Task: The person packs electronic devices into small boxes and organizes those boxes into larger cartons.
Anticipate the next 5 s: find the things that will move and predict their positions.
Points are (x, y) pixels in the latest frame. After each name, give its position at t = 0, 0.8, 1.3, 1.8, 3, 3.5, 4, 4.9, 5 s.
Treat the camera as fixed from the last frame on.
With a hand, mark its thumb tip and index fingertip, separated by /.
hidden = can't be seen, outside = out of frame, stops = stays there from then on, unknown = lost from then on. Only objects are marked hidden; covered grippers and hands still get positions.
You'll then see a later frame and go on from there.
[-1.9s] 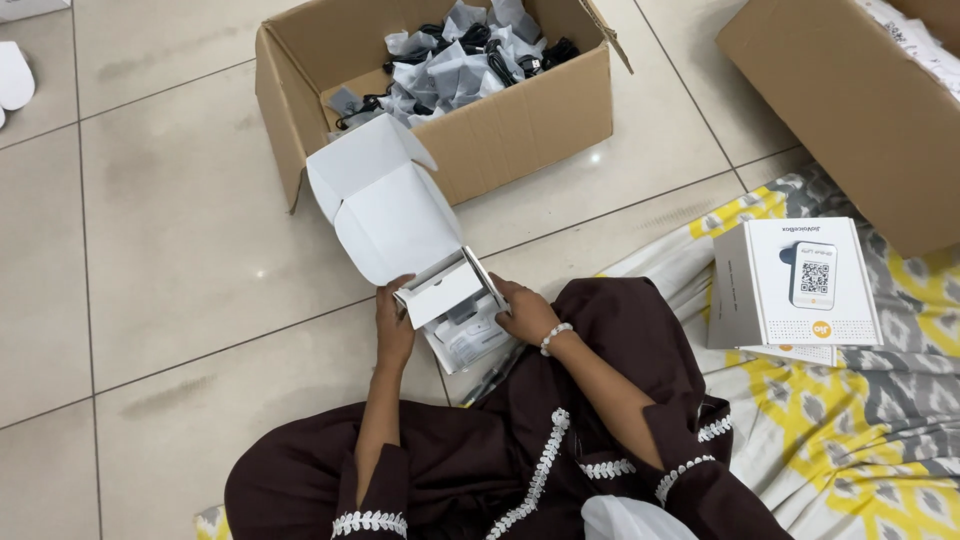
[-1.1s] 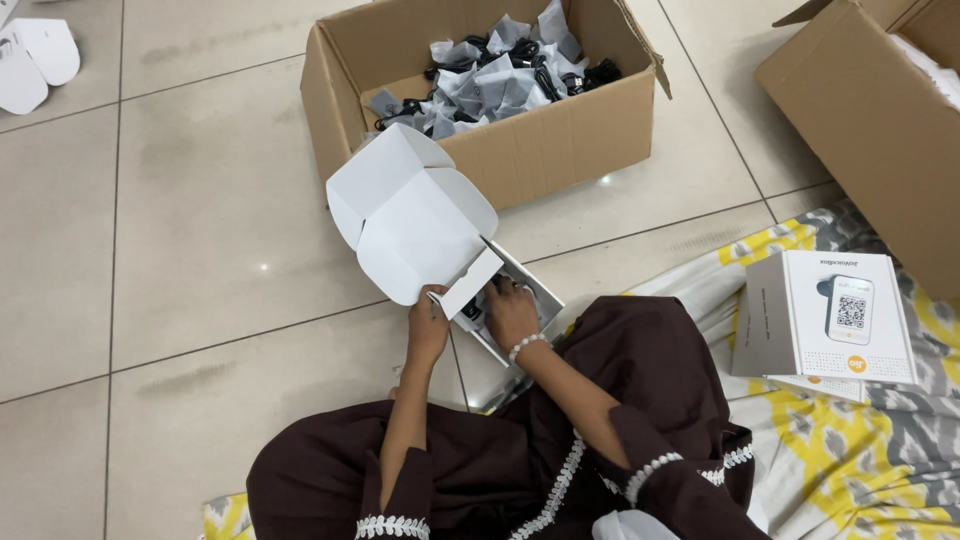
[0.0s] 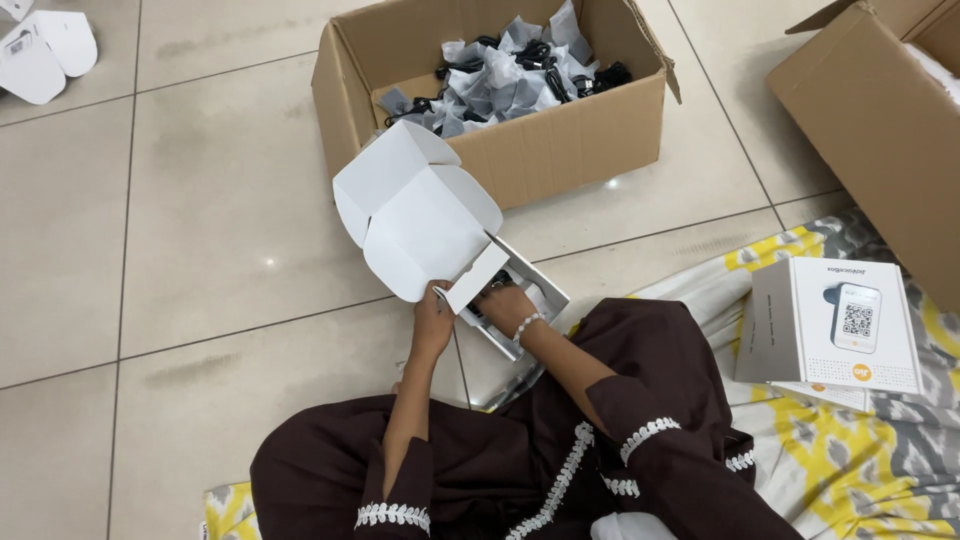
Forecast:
white Jio device box: (487, 293) (500, 295) (508, 293) (504, 306) (494, 309) (498, 321) (500, 323) (481, 303) (483, 292)
coiled black cable with wrapper: (494, 287) (571, 67) hidden hidden hidden hidden hidden hidden hidden
left hand: (452, 296)/(450, 286) (456, 301)/(456, 289) (512, 348)/(458, 280) (510, 351)/(464, 281) (454, 280)/(381, 289) (461, 323)/(449, 300) (486, 357)/(430, 317) (444, 337)/(431, 305) (444, 335)/(433, 288)
right hand: (490, 306)/(484, 300) (578, 145)/(577, 127) (533, 296)/(532, 247) (541, 320)/(534, 276) (513, 250)/(549, 212) (529, 311)/(523, 278) (544, 337)/(551, 269) (534, 317)/(528, 277) (536, 313)/(524, 269)

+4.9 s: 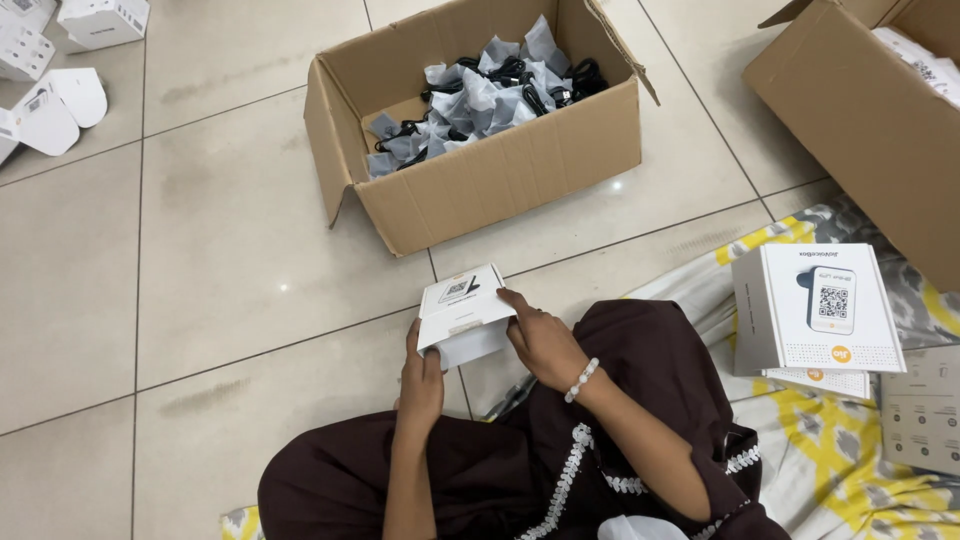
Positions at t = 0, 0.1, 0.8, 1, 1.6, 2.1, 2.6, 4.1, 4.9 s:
white Jio device box: (466, 315) (468, 304) (470, 314) (463, 325) (458, 295) (548, 262) hidden hidden hidden
white Jio device box: (819, 309) (819, 309) (819, 309) (819, 309) (819, 309) (819, 309) (819, 309) (453, 297) (471, 336)
left hand: (432, 351)/(419, 320) (432, 348)/(419, 304) (408, 343)/(415, 313) (446, 332)/(405, 314) (509, 361)/(442, 346) (503, 325)/(478, 295) (474, 447)/(468, 432) (451, 335)/(429, 333) (440, 347)/(408, 353)
right hand: (516, 325)/(508, 286) (518, 320)/(504, 279) (505, 289)/(503, 259) (496, 295)/(508, 301) (526, 281)/(521, 253) (573, 250)/(594, 244) (285, 518)/(254, 458) (496, 312)/(487, 322) (505, 311)/(536, 298)

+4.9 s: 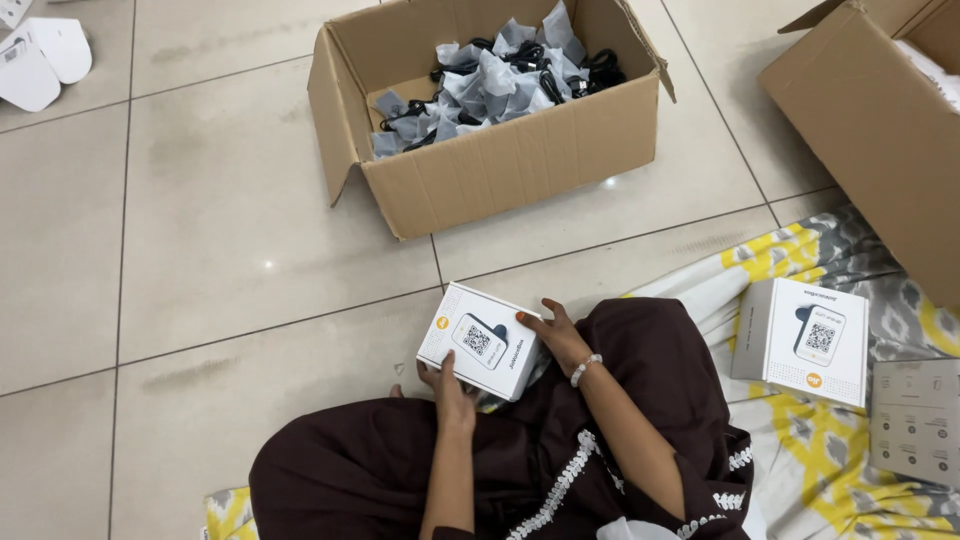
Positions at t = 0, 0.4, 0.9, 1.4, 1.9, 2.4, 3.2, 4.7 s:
white Jio device box: (480, 341) (487, 312) (487, 316) (485, 312) (489, 318) (485, 306) (478, 308) (491, 307)
left hand: (447, 350)/(412, 354) (464, 324)/(441, 319) (452, 323)/(438, 311) (450, 323)/(434, 312) (452, 326)/(442, 311) (448, 330)/(442, 312) (457, 336)/(443, 323) (490, 340)/(476, 295)
right hand: (517, 317)/(546, 303) (523, 319)/(564, 302) (583, 335)/(575, 329) (583, 327)/(547, 339) (589, 328)/(526, 321) (524, 348)/(520, 335) (470, 237)/(467, 235) (506, 312)/(507, 298)

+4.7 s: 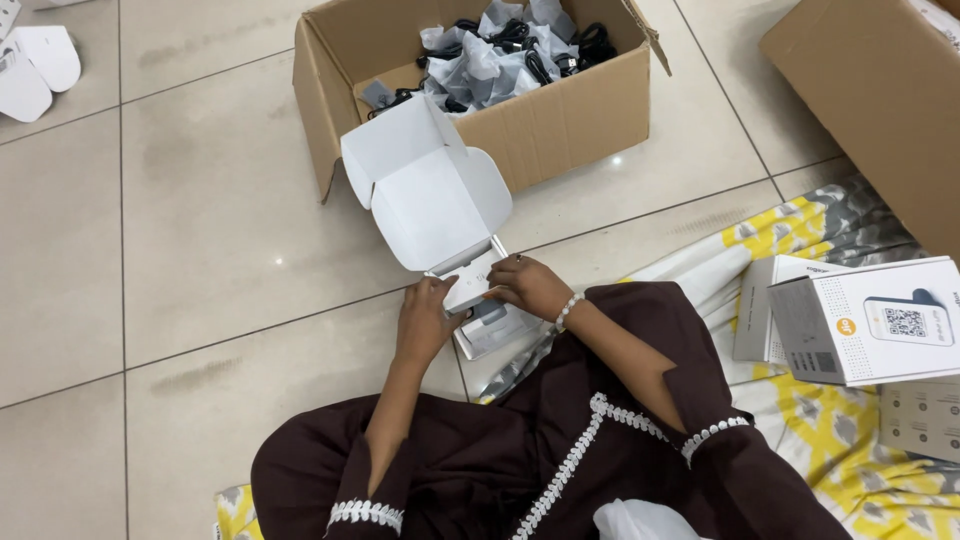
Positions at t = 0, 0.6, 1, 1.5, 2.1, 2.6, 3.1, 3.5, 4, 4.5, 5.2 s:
white Jio device box: (474, 293) (481, 280) (478, 277) (480, 279) (478, 269) (484, 273) (487, 273) (482, 282) (470, 289) (473, 318) (457, 318)
coiled black cable with wrapper: (485, 309) (479, 315) (483, 311) (531, 240) (596, 143) (487, 19) hidden hidden hidden hidden hidden
left hand: (475, 325)/(460, 281) (455, 306)/(462, 276) (449, 301)/(459, 275) (452, 299)/(458, 272) (492, 331)/(470, 275) (516, 314)/(490, 261) (499, 303)/(486, 256) (498, 313)/(503, 251) (494, 304)/(495, 254) (402, 254)/(395, 256) (438, 343)/(441, 345)
right hand: (489, 296)/(490, 283) (486, 304)/(493, 285) (503, 296)/(502, 285) (482, 292)/(469, 274) (613, 130)/(592, 130) (544, 274)/(536, 250) (540, 297)/(534, 270) (536, 303)/(528, 272) (528, 309)/(522, 280) (455, 199)/(483, 187) (500, 309)/(492, 260)

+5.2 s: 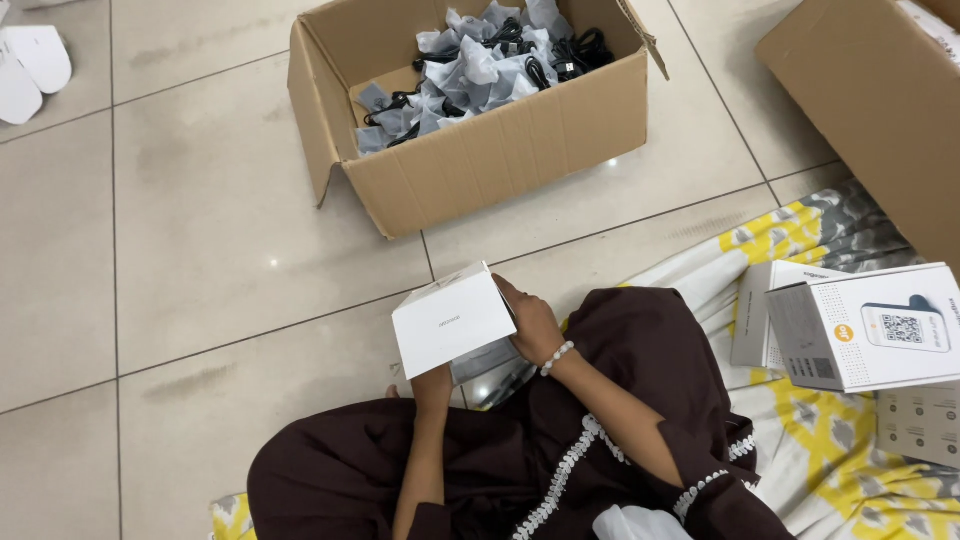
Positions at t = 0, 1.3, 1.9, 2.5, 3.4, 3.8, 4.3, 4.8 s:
white Jio device box: (456, 326) (462, 335) (465, 325) (452, 283) (461, 291) (481, 294) (539, 269) (5, 441)
left hand: (436, 350)/(439, 352) (435, 354)/(432, 323) (461, 349)/(415, 310) (397, 300)/(353, 270) (407, 316)/(404, 276) (472, 317)/(435, 293) (512, 296)/(491, 273) (370, 482)/(328, 470)
right hand: (499, 316)/(491, 267) (518, 350)/(494, 293) (498, 322)/(496, 280) (495, 258)/(493, 228) (505, 274)/(502, 243) (520, 280)/(501, 244) (562, 255)/(582, 236) (130, 430)/(167, 343)

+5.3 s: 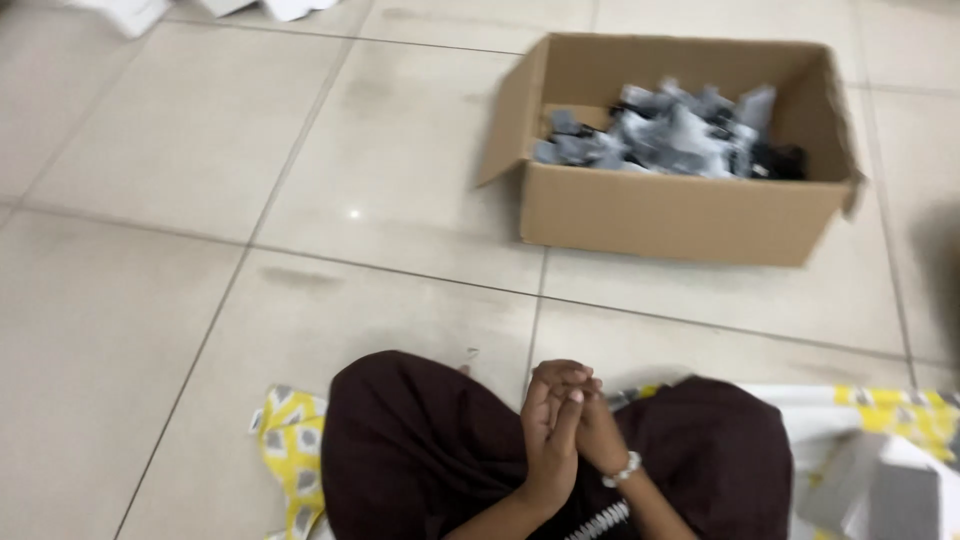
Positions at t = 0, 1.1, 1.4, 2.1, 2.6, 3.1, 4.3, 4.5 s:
white Jio device box: (888, 495) outside (693, 348) (714, 373) (677, 348) (666, 352) (693, 353) (692, 351)
left hand: (579, 389)/(583, 376) (841, 397)/(825, 348) (630, 327)/(622, 302) (652, 406)/(675, 353) (583, 277)/(556, 255) (627, 368)/(648, 329) (643, 344)/(652, 327) (648, 345)/(655, 333)
right hand: (557, 401)/(552, 393) outside (691, 372)/(716, 373) (750, 399)/(693, 376) (651, 400)/(653, 391) (654, 415)/(661, 410) (668, 391)/(699, 368) (668, 377)/(685, 360)

